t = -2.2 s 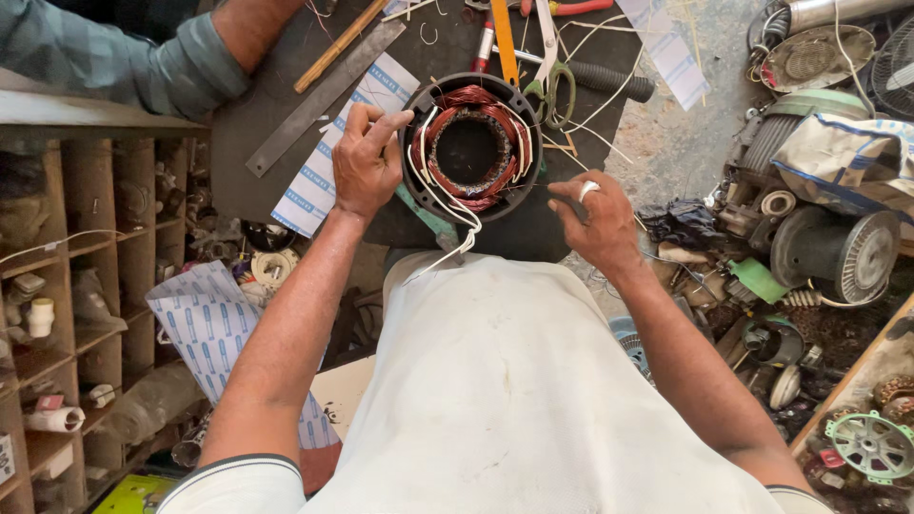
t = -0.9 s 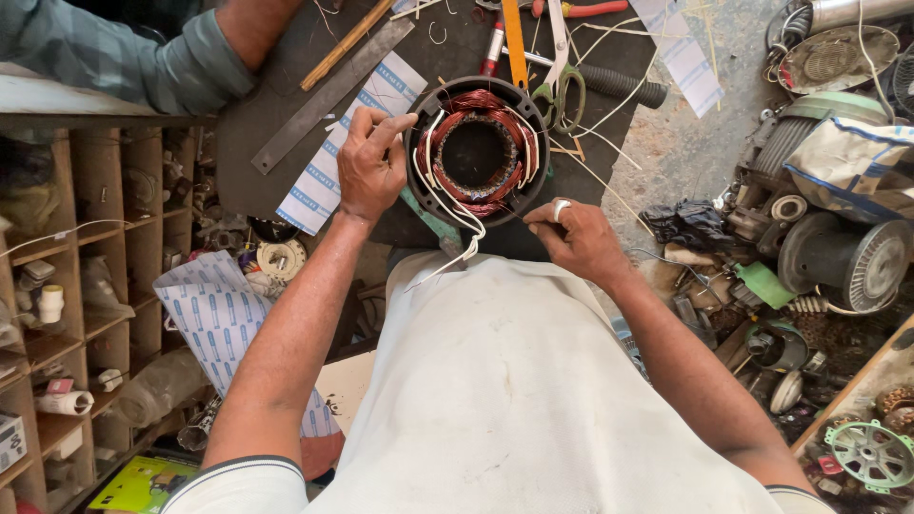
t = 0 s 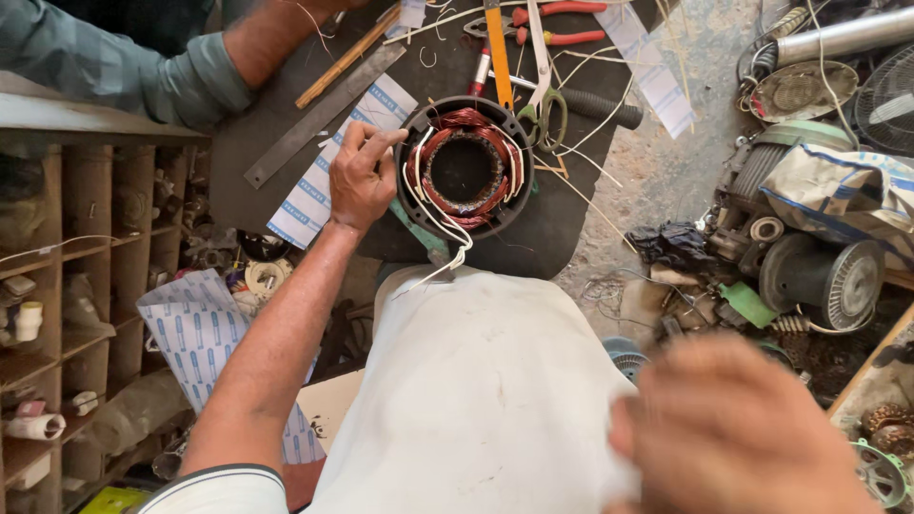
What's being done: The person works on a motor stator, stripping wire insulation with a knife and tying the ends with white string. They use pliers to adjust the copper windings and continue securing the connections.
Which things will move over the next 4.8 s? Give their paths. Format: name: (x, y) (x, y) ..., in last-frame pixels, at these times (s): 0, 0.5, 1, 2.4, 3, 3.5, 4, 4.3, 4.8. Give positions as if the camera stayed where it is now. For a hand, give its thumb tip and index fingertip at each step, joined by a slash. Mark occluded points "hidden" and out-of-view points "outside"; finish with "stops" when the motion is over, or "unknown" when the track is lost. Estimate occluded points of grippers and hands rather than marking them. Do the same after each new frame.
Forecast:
white insulation sleeve: (438, 217) (438, 217) (438, 217) (438, 217) (438, 217) (438, 217) (450, 224) stops
left hand: (386, 152)/(402, 132) (384, 151)/(401, 130) (384, 151)/(401, 132) (384, 145)/(398, 126) (387, 147)/(401, 128) (386, 149)/(398, 131) (457, 280)/(455, 242) (449, 263)/(451, 253) (456, 269)/(455, 256)
right hand: (606, 451)/(621, 399) outside outside (512, 251)/(516, 231) (508, 240)/(502, 236) (506, 241)/(505, 234) (470, 262)/(476, 243) (467, 261)/(464, 255) (480, 228)/(477, 223)

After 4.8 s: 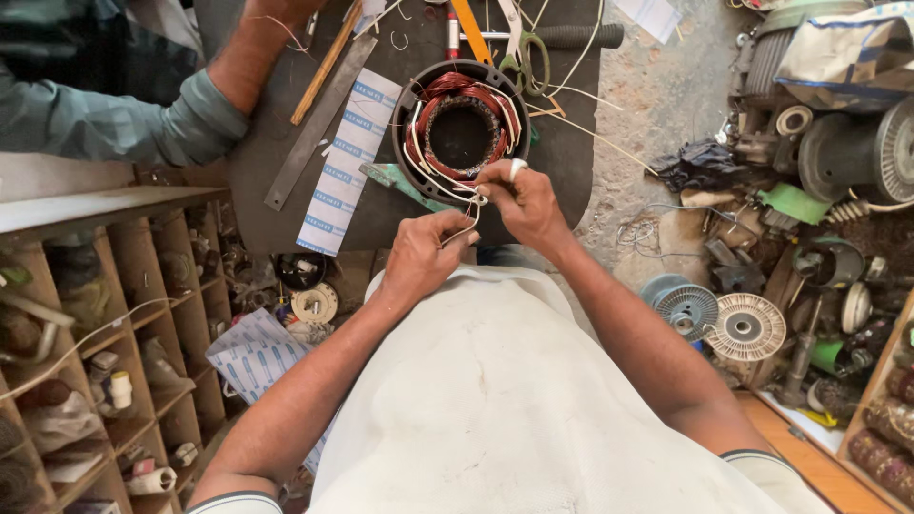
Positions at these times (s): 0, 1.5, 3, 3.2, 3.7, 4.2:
white insulation sleeve: (460, 188) (475, 197) (428, 180) (436, 177) (445, 145) (879, 255)
left hand: (474, 231)/(469, 220) (475, 211)/(485, 188) (438, 174)/(445, 169) (438, 173)/(446, 169) (460, 165)/(468, 159) (578, 160)/(585, 115)
right hand: (487, 188)/(483, 184) (478, 228)/(487, 206) (545, 177)/(542, 184) (633, 176)/(627, 179) (493, 202)/(501, 177) (803, 208)/(795, 196)

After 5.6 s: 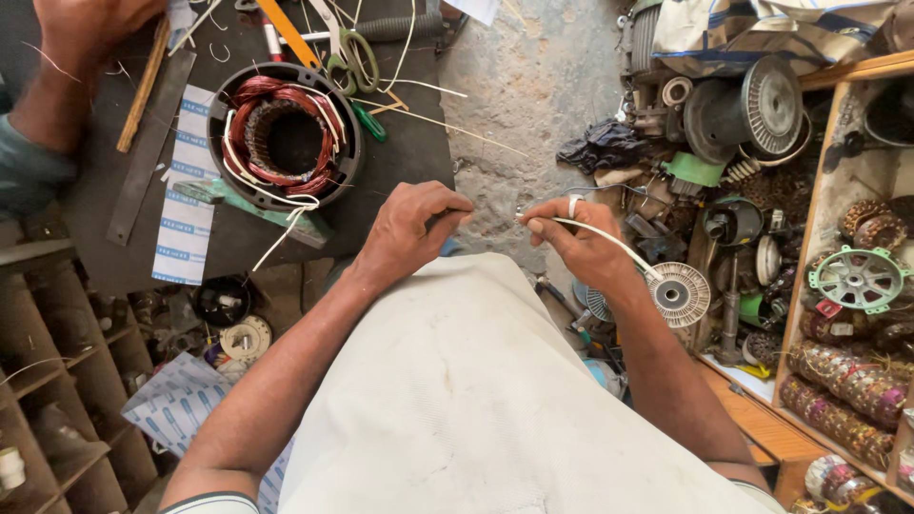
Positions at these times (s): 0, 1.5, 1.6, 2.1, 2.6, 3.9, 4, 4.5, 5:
white insulation sleeve: (603, 234) (411, 234) (409, 241) (451, 226) (453, 216) (439, 231) (437, 228) (425, 194) (473, 225)
thin copper wire: (493, 214) hidden hidden (384, 189) (386, 186) hidden hidden hidden (395, 187)
left hand: (464, 219)/(465, 210) (315, 136)/(319, 125) (347, 166)/(351, 153) (339, 203)/(324, 111) (327, 178)/(327, 175) (369, 176)/(328, 72) (367, 176)/(329, 73) (368, 171)/(334, 71) (295, 153)/(293, 136)
right hand: (531, 226)/(524, 222) (372, 197)/(372, 186) (374, 189)/(377, 180) (428, 189)/(422, 193) (428, 179)/(424, 184) (411, 191)/(403, 195) (406, 186)/(400, 190) (396, 138)/(393, 143) (450, 185)/(444, 187)

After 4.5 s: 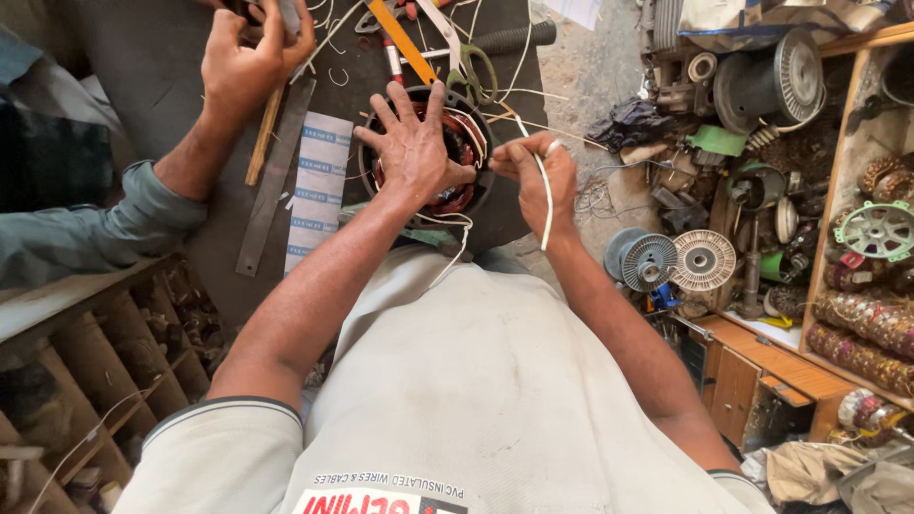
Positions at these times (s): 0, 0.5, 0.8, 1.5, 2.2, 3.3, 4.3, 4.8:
white insulation sleeve: (548, 198) (586, 223) (559, 228) (503, 145) (452, 141) (460, 109) (432, 169) hidden
thin copper wire: hidden (501, 192) (494, 189) (456, 177) hidden hidden hidden hidden
left hand: (469, 178)/(434, 83) (448, 174)/(445, 158) (480, 190)/(487, 191) (429, 146)/(435, 144) (443, 148)/(447, 142) (471, 110)/(477, 86) (394, 168)/(390, 152) (444, 185)/(442, 175)
right hand: (517, 147)/(512, 152) (561, 186)/(553, 188) (523, 193)/(514, 183) (474, 166)/(470, 167) (453, 175)/(455, 168) (448, 171)/(448, 165) (479, 161)/(474, 158) outside

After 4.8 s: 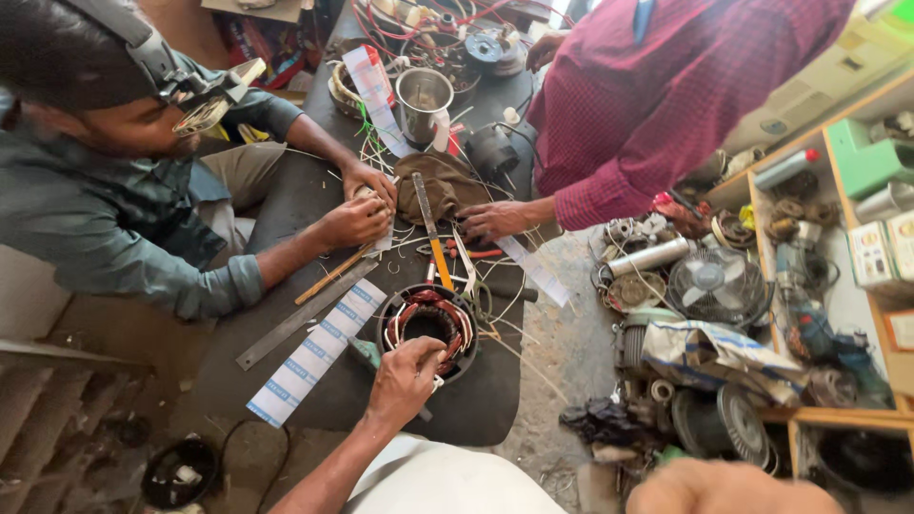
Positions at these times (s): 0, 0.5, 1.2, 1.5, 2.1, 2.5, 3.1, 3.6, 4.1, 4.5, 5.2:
thin copper wire: hidden hidden (475, 403) (478, 405) (418, 379) (407, 376) (434, 368) (408, 366) (440, 361) (408, 468) (361, 479)
left hand: (439, 353)/(440, 348) (415, 372)/(415, 367) (488, 458)/(499, 444) (489, 451)/(495, 439) (397, 382)/(397, 378) (380, 382)/(381, 376) (407, 371)/(402, 358) (368, 368)/(365, 372) (421, 399)/(425, 369) (442, 421)/(449, 405) (403, 379)/(412, 362)
right hand: outside outside (456, 393)/(445, 377) (441, 384)/(427, 378) (439, 380)/(435, 372) (445, 378)/(434, 374) (451, 366)/(448, 364) (451, 361)/(446, 357) (456, 380)/(448, 367) (444, 367)/(440, 359) (447, 381)/(443, 373)

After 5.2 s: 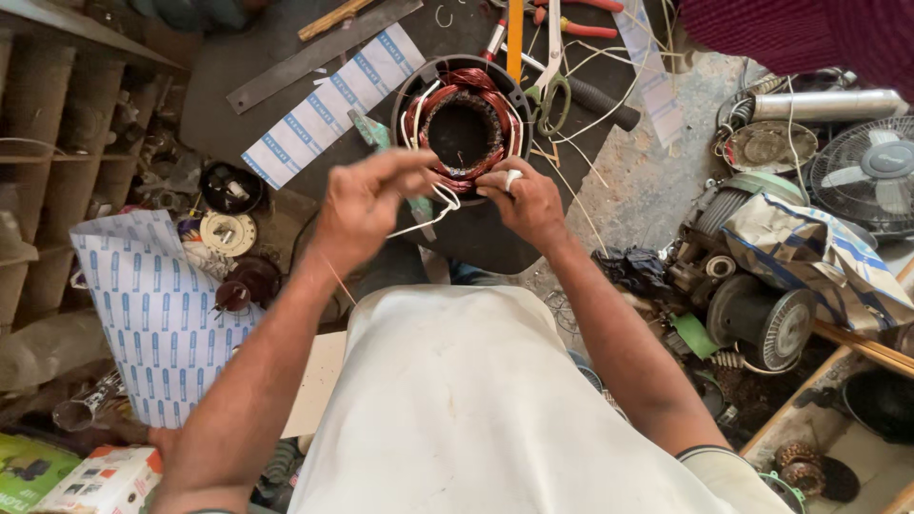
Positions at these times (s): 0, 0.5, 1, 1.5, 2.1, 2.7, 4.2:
knotted white sleeved lead wire: (446, 211) (446, 211) (446, 211) (448, 213) (455, 200) (459, 203) (464, 203)
thin copper wire: (338, 280) (373, 169) (245, 137) (300, 61) stops
left hand: (413, 181)/(431, 162) (370, 160)/(391, 146) (383, 137)/(382, 117) (428, 201)/(424, 183) (450, 190)/(443, 169) (449, 186)/(438, 171) (449, 186)/(450, 176)
right hand: (480, 192)/(478, 182) (474, 192)/(476, 178) (481, 196)/(448, 183) (475, 195)/(452, 182) (471, 187)/(469, 162) (465, 189)/(465, 173) (463, 185)/(451, 171)

